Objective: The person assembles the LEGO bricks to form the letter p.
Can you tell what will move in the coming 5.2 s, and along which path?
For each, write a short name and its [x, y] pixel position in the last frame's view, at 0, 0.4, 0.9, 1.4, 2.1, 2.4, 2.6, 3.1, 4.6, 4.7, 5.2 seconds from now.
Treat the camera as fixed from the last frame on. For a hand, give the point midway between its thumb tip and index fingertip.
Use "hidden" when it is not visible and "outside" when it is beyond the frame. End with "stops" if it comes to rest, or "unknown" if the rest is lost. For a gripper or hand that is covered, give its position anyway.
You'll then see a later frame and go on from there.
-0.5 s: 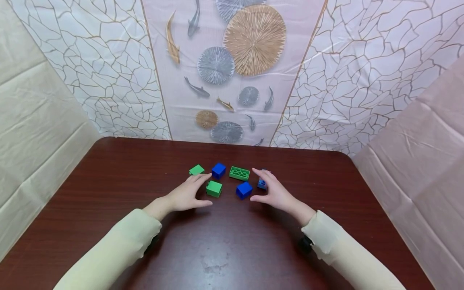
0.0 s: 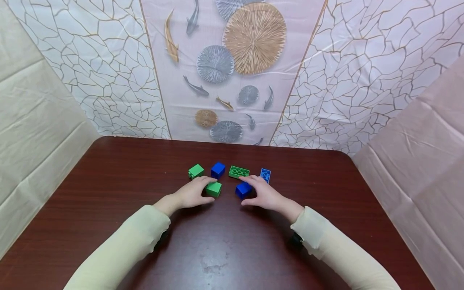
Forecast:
green square brick: [214, 189] [215, 192] [215, 193] [216, 196] [220, 210] [220, 210] [220, 210] [221, 210] [222, 212] [223, 214] [223, 215]
dark blue square brick: [243, 190] [243, 193] [245, 194] [247, 191] [251, 192] [251, 192] [250, 192] [246, 192] [225, 199] stops
left hand: [221, 188] [221, 191] [221, 193] [225, 196] [229, 211] [230, 211] [229, 210] stops
right hand: [245, 189] [244, 193] [246, 194] [249, 193] [252, 193] [252, 193] [251, 192] [249, 191] [226, 199] stops

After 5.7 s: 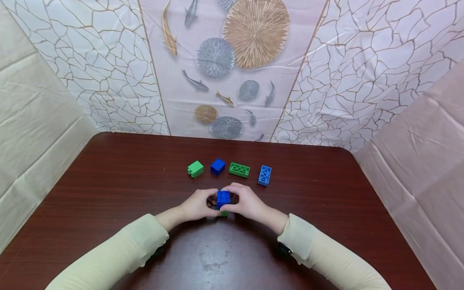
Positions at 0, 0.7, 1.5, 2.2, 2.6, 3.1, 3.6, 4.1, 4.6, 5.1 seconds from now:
right hand: [224, 200] [224, 201] [224, 197] [224, 199] [225, 199] [224, 199] [238, 184] [270, 168] [269, 174] [270, 175]

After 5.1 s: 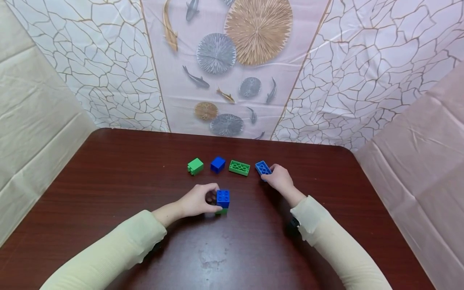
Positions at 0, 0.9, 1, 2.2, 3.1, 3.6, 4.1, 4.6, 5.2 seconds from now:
light blue long brick: [263, 169] [259, 172] [259, 172] [261, 169] [243, 180] [233, 189] [230, 192] stops
right hand: [270, 173] [266, 170] [265, 171] [263, 168] [242, 180] [232, 188] [229, 191] stops

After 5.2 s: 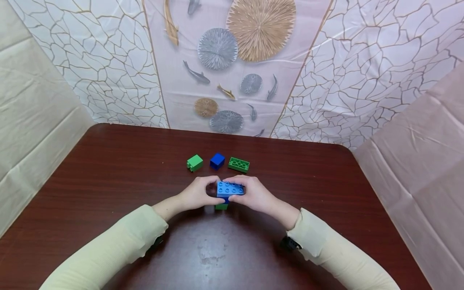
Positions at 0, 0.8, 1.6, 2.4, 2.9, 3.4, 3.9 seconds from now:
right hand: [230, 189] [231, 188] [227, 189] [224, 189] [234, 190] [236, 187] [239, 159]

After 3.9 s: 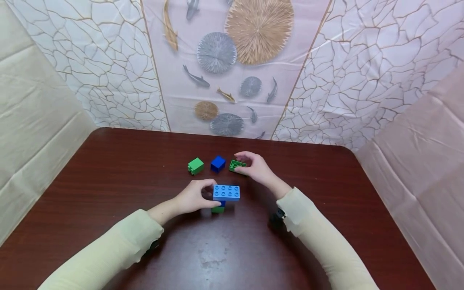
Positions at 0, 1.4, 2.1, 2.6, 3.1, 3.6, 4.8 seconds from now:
dark blue square brick: [218, 164] [218, 162] [218, 157] [220, 158] [222, 159] [227, 162] [218, 182]
right hand: [239, 161] [223, 161] [223, 155] [223, 156] [224, 158] [226, 161] [220, 181]

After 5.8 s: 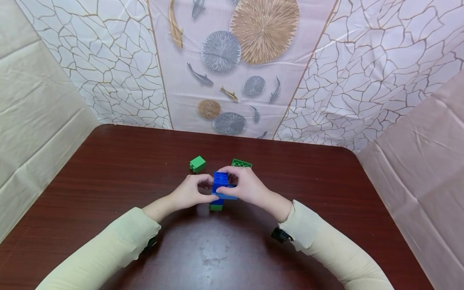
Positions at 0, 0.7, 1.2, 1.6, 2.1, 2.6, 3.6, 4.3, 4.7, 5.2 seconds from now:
right hand: [221, 182] [223, 183] [221, 183] [220, 183] [220, 184] [219, 181] [224, 182] [225, 183] [225, 183] [227, 164]

